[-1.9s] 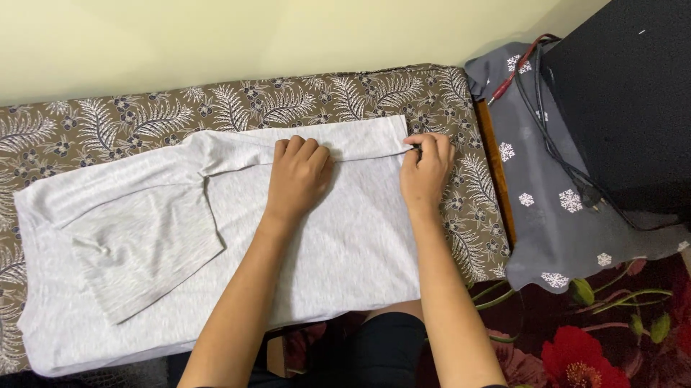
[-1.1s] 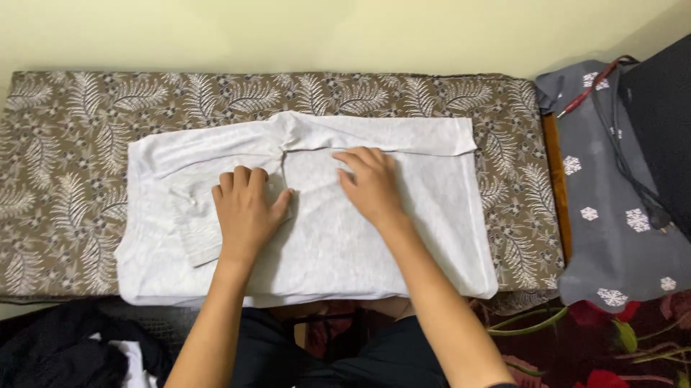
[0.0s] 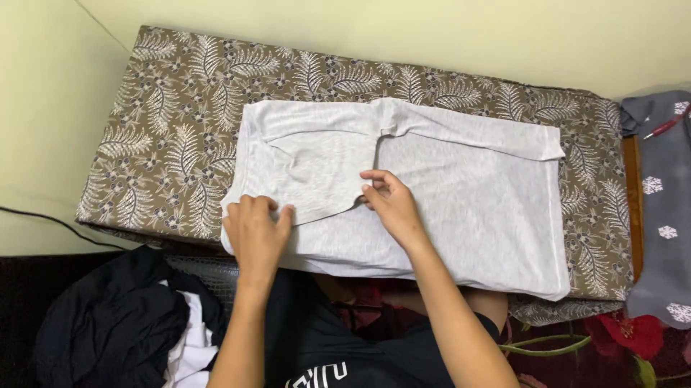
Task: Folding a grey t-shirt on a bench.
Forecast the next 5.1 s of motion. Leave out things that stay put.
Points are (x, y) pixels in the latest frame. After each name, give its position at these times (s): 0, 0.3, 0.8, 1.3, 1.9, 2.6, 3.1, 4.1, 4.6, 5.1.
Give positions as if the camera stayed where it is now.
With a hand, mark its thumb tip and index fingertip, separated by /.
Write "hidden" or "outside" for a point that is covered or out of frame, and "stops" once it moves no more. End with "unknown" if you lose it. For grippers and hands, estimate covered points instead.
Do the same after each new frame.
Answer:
light grey t-shirt: (397, 194) (391, 196) (385, 195) (363, 191) (368, 195) (364, 193) (376, 198) (371, 181) (373, 176) (363, 173)
left hand: (289, 209)/(271, 208) (267, 202)/(258, 206) (274, 176)/(265, 176) (305, 110)/(304, 103) (303, 100)/(299, 95) (315, 100)/(313, 93) (374, 115)/(370, 100) (451, 136)/(450, 134) (453, 139)/(452, 138) (474, 152)/(478, 120)
right hand: (364, 188)/(361, 177) (362, 192)/(360, 183) (381, 178)/(377, 167) (357, 118)/(353, 111) (350, 106)/(354, 105) (378, 114)/(383, 106) (446, 120)/(441, 114) (530, 136)/(537, 121) (500, 148)/(506, 141) (474, 159)/(499, 129)

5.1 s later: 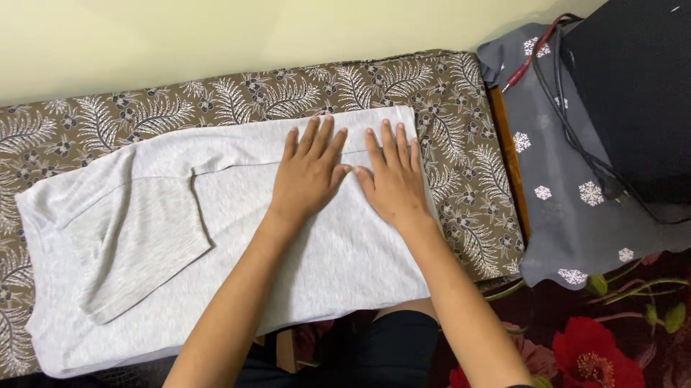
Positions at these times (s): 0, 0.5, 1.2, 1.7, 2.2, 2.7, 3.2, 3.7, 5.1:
light grey t-shirt: (229, 235) (222, 244) (251, 239) (259, 263) (254, 261) (241, 257) (244, 253) (240, 254) (253, 240)
left hand: (349, 166)/(341, 130) (329, 168)/(314, 128) (280, 195)/(268, 164) (112, 334)/(86, 340) (60, 294)/(38, 296) (38, 215)/(22, 213) (32, 204)/(22, 206) (15, 205)/outside (171, 283)/(166, 258)
right hand: (357, 170)/(371, 130) (374, 156)/(382, 135) (366, 143)/(376, 112) (213, 291)/(197, 264) (178, 282)/(178, 265) (138, 316)/(140, 308) (142, 322)/(137, 312) (141, 285)/(118, 272) (241, 193)/(256, 148)

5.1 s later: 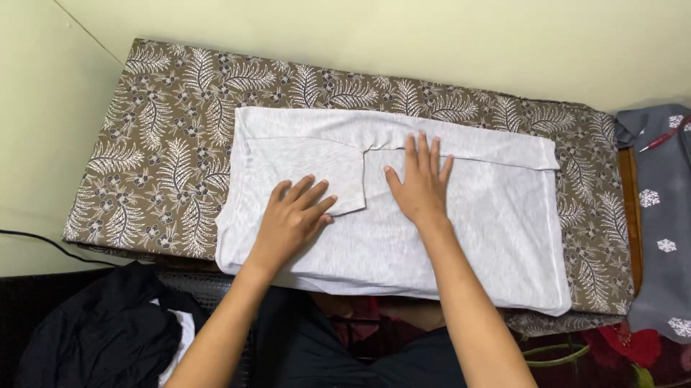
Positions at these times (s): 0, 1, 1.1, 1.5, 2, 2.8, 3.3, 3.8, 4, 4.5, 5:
left hand: (329, 218)/(333, 197) (348, 212)/(350, 188) (325, 201)/(323, 182) (279, 229)/(269, 224) (265, 218)/(253, 212) (315, 188)/(290, 153) (330, 150)/(314, 124) (359, 158)/(351, 142) (369, 151)/(367, 146) (381, 158)/(375, 130) (367, 138)/(363, 122)
right hand: (388, 169)/(413, 136) (400, 164)/(401, 146) (405, 166)/(401, 150) (367, 205)/(375, 203) (366, 198)/(373, 192) (325, 205)/(338, 153) (346, 179)/(348, 149) (396, 153)/(399, 142) (396, 152)/(401, 146) (402, 148)/(401, 134) (387, 162)/(406, 127)

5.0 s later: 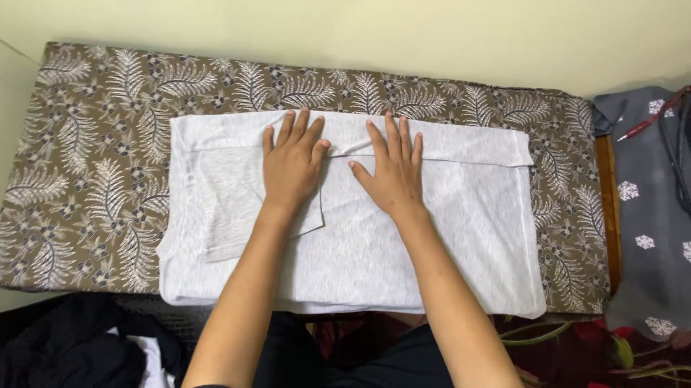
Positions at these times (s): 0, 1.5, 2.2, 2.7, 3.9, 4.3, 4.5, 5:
left hand: (326, 140)/(320, 120) (424, 147)/(426, 141) (447, 161)/(442, 121) (330, 156)/(329, 137) (323, 143)/(316, 111) (329, 144)/(316, 111) (331, 150)/(319, 112) (317, 133)/(313, 109)
right hand: (352, 164)/(371, 122) (519, 161)/(524, 153) (487, 161)/(483, 154) (448, 164)/(444, 149) (347, 172)/(347, 146) (392, 150)/(385, 129) (401, 134)/(395, 116) (368, 153)/(392, 108)

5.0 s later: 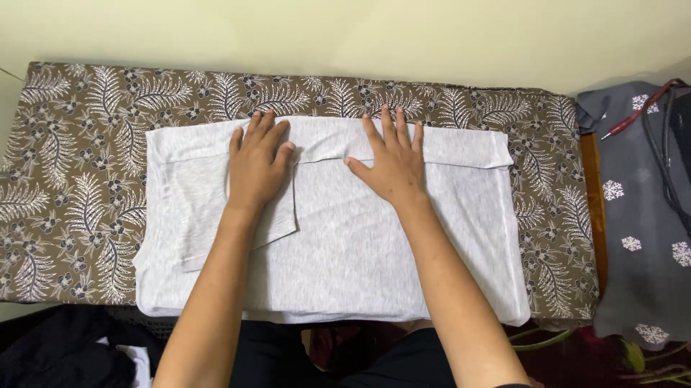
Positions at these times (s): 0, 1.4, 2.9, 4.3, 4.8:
light grey t-shirt: (331, 221) (326, 216) (329, 228) (339, 239) (328, 233)
left hand: (291, 146)/(287, 123) (311, 137)/(317, 102) (391, 174)/(382, 139) (176, 236)/(175, 232) (174, 218)/(177, 215)
right hand: (346, 162)/(368, 117) (419, 180)/(429, 148) (430, 177)/(453, 141) (287, 201)/(285, 195) (267, 168)/(267, 163)

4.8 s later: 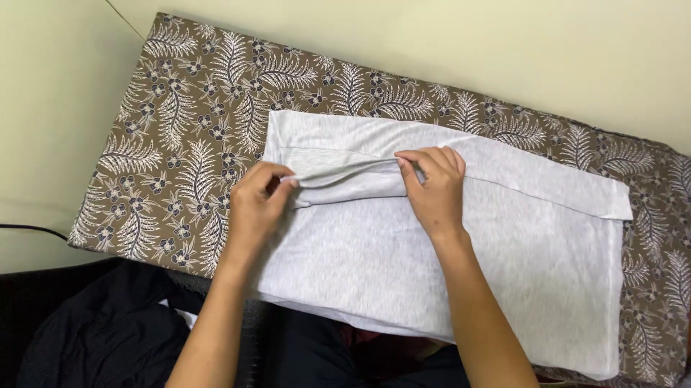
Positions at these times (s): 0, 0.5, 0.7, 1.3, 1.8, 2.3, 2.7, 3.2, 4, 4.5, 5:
light grey t-shirt: (443, 237) (442, 228) (442, 228) (440, 232) (434, 229) (440, 227) (435, 224) (437, 224) (434, 222) (430, 221) (431, 217)
left hand: (296, 186)/(297, 184) (301, 117)/(297, 113) (296, 118)/(290, 115) (352, 164)/(337, 127) (324, 139)/(279, 111) (394, 173)/(390, 136) (403, 160)/(412, 140) (409, 170)/(412, 141) (403, 149)/(390, 116) (409, 150)/(394, 113) (447, 159)/(442, 125)
right hand: (399, 162)/(398, 157) (394, 124)/(394, 120) (398, 117)/(398, 114) (352, 166)/(360, 125) (359, 177)/(368, 138) (443, 165)/(447, 149) (447, 167)/(445, 161) (442, 168)/(449, 151) (445, 160)/(465, 138) (468, 175)/(476, 160) (476, 170)/(480, 164)

